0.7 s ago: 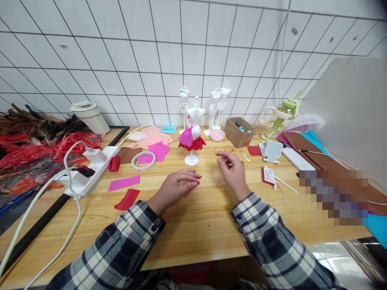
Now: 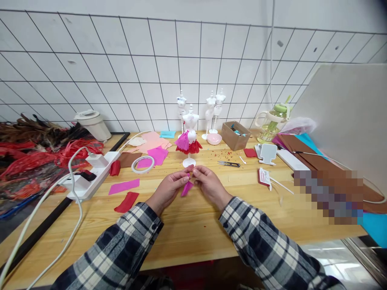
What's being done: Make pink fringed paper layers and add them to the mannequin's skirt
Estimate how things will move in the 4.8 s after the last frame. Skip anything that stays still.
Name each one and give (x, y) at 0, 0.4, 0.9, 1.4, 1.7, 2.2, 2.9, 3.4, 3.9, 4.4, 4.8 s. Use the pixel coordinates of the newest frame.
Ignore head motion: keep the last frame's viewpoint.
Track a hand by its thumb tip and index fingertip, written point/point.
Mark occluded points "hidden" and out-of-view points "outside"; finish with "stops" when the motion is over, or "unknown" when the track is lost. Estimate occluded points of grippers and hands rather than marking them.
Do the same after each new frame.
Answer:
pleated pink paper piece: (187, 188) (187, 179) (191, 179) (190, 179) (190, 182) (185, 175) (191, 188) (185, 180) (186, 180) (187, 180) (180, 185)
left hand: (190, 178)/(190, 178) (189, 178)/(189, 179) (190, 181)/(192, 183) (190, 180)/(192, 182) (189, 184)/(193, 185) (186, 173)/(187, 176) (192, 189)/(192, 192) (185, 178)/(184, 183) (193, 189)/(190, 191) (186, 181)/(185, 185) (188, 174)/(187, 177)
right hand: (193, 171)/(193, 172) (190, 183)/(190, 174) (190, 180)/(192, 181) (190, 181)/(192, 180) (190, 183)/(193, 183) (189, 177)/(189, 174) (192, 184)/(193, 186) (188, 182)/(186, 182) (195, 180)/(194, 182) (190, 182)/(190, 184) (192, 177)/(190, 178)

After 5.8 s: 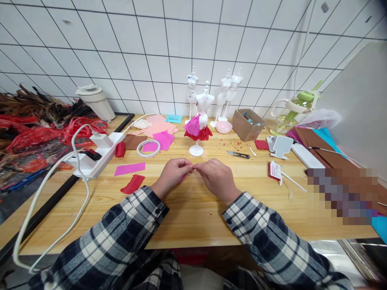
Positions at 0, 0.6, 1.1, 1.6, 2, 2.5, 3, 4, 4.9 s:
pleated pink paper piece: (192, 168) (186, 175) (188, 175) (188, 175) (189, 178) (190, 177) (190, 178) (191, 177) (188, 174)
left hand: (195, 167)/(193, 170) (196, 165)/(195, 167) (196, 168)/(198, 170) (197, 167)/(194, 169) (197, 168)/(196, 171) (197, 169)/(195, 172) (196, 169)/(196, 171) (199, 170)/(196, 173) (197, 167)/(196, 162)
right hand: (198, 169)/(193, 167) (198, 166)/(197, 162) (198, 167)/(199, 168) (200, 165)/(202, 152) (197, 170)/(196, 162) (202, 169)/(199, 169) (200, 169)/(197, 166) (200, 167)/(198, 170) (197, 170)/(196, 164)

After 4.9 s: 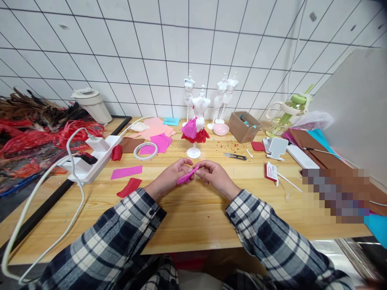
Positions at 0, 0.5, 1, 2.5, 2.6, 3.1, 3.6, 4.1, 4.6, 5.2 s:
pleated pink paper piece: (186, 176) (194, 175) (194, 177) (197, 180) (197, 179) (198, 177) (203, 167) (205, 164) (202, 142) (201, 141)
white mini mannequin with red and pink skirt: (197, 126) (197, 126) (197, 126) (197, 126) (197, 126) (197, 126) (197, 126) (197, 130) (196, 135) (199, 134)
left hand: (195, 170)/(193, 165) (196, 171)/(192, 171) (193, 167)/(193, 166) (199, 177)/(195, 172) (197, 174)/(195, 171) (197, 178)/(193, 174) (191, 158)/(185, 153) (197, 149)/(196, 151) (194, 164)/(194, 168) (196, 165)/(197, 170)
right hand: (194, 173)/(194, 167) (197, 169)/(198, 165) (196, 174)/(197, 167) (196, 171)/(198, 170) (198, 169)/(201, 169) (198, 169)/(199, 168) (210, 162)/(209, 160) (211, 155)/(210, 153) (204, 132)/(205, 132) (204, 132)/(206, 129)

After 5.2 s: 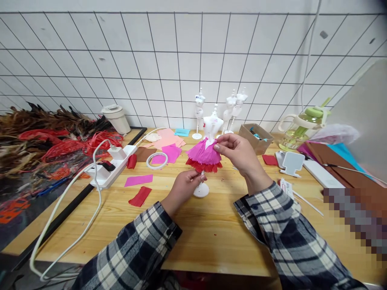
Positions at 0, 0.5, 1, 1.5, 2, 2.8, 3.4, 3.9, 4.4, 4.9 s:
pleated pink paper piece: (210, 155) (210, 155) (216, 158) (213, 157) (214, 157) (215, 158) (216, 159) (218, 166) (212, 153) (214, 155)
white mini mannequin with red and pink skirt: (207, 148) (209, 148) (211, 150) (211, 150) (212, 150) (212, 150) (213, 151) (216, 157) (211, 149) (212, 149)
left hand: (205, 177)/(205, 182) (206, 178)/(205, 183) (205, 180)/(205, 184) (206, 180)/(205, 185) (205, 179)/(204, 185) (205, 179)/(202, 187) (205, 180)/(202, 186) (208, 186)/(202, 193) (208, 180)/(205, 187) (206, 178)/(204, 185)
right hand: (213, 147)/(215, 143) (213, 146)/(214, 146) (216, 146)/(218, 148) (214, 148)/(217, 150) (216, 146)/(218, 151) (216, 148)/(221, 151) (214, 149)/(222, 151) (220, 157)/(219, 155) (217, 146)/(215, 145) (217, 146)/(216, 147)

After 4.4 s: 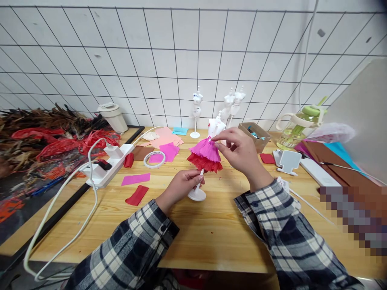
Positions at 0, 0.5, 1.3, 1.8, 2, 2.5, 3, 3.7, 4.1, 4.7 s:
pleated pink paper piece: (210, 151) (212, 153) (214, 148) (206, 147) (206, 148) (204, 146) (206, 148) (212, 151) (213, 156) (214, 155)
white mini mannequin with red and pink skirt: (209, 147) (211, 147) (201, 143) (202, 144) (202, 144) (201, 144) (202, 144) (210, 145) (214, 151) (215, 152)
left hand: (206, 178)/(203, 186) (204, 177)/(202, 184) (199, 172)/(198, 176) (202, 174)/(200, 180) (202, 174)/(200, 180) (203, 174)/(201, 179) (203, 174)/(201, 178) (201, 173)/(198, 181) (203, 177)/(196, 187) (204, 178)/(196, 187)
right hand: (216, 144)/(213, 143) (215, 144)/(214, 145) (219, 149)/(214, 146) (216, 143)/(215, 147) (210, 147)/(210, 150) (201, 154)/(202, 149) (215, 139)/(223, 135) (219, 139)/(219, 139) (222, 142)/(219, 144) (224, 143)/(221, 144)

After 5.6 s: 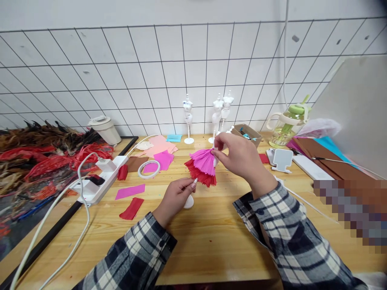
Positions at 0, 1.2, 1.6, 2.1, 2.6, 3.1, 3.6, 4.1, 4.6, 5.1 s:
pleated pink paper piece: (206, 163) (204, 164) (206, 167) (198, 158) (207, 165) (204, 162) (181, 155) (177, 158) (186, 148) (185, 147)
white mini mannequin with red and pink skirt: (207, 159) (205, 159) (207, 162) (200, 154) (209, 160) (207, 157) (189, 154) (188, 158) (195, 151) (193, 151)
left hand: (196, 185)/(192, 195) (196, 185)/(193, 195) (195, 184)/(192, 194) (192, 180)/(193, 186) (197, 184)/(196, 192) (195, 183)/(197, 189) (187, 174)/(190, 177) (188, 176)/(189, 177) (192, 170)/(194, 170) (147, 176)/(148, 175)
right hand: (215, 151)/(216, 149) (214, 153)/(204, 153) (215, 156)/(204, 159) (218, 164)/(213, 168) (213, 169)/(216, 173) (219, 164)/(218, 167) (208, 177)/(207, 181) (206, 181)/(206, 184) stops

